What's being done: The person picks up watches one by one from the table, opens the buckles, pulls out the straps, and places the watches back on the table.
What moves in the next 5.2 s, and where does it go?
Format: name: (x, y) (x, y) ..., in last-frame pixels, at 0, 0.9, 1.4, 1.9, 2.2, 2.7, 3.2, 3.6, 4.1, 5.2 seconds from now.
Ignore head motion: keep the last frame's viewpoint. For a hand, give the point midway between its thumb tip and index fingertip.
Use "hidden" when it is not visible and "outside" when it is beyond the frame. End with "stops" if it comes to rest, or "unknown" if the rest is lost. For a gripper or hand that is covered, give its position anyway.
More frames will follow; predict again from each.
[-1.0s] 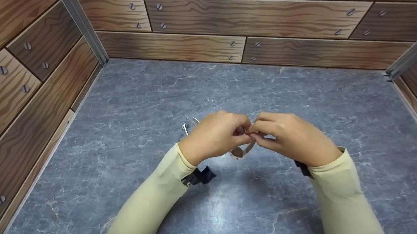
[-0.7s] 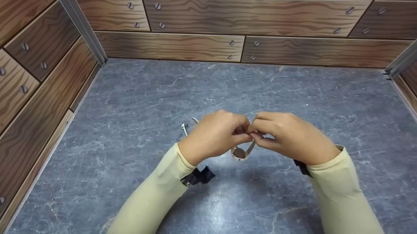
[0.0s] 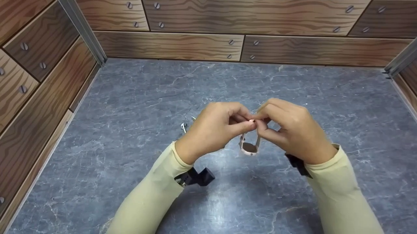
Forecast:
pale pink wristwatch: (250, 146) (238, 154) (245, 151) (248, 139) (248, 140) (247, 137) (247, 136) (247, 136) (246, 137) (243, 141)
left hand: (261, 128) (255, 142) (259, 134) (261, 128) (258, 127) (256, 123) (258, 121) (257, 122) (256, 125) (256, 129)
right hand: (263, 125) (257, 142) (263, 130) (261, 122) (256, 123) (258, 117) (258, 119) (259, 115) (259, 118) (259, 121)

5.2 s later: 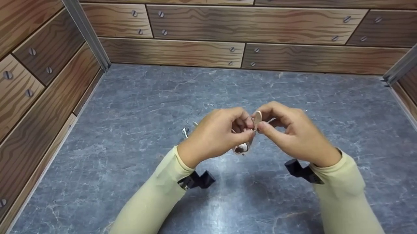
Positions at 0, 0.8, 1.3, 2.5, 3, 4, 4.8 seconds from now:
pale pink wristwatch: (244, 146) (242, 147) (240, 146) (241, 147) (249, 143) (251, 139) (252, 125)
left hand: (257, 134) (255, 135) (255, 135) (258, 135) (258, 130) (253, 121) (245, 101)
right hand: (259, 127) (259, 129) (259, 129) (262, 127) (267, 121) (261, 123) (270, 111)

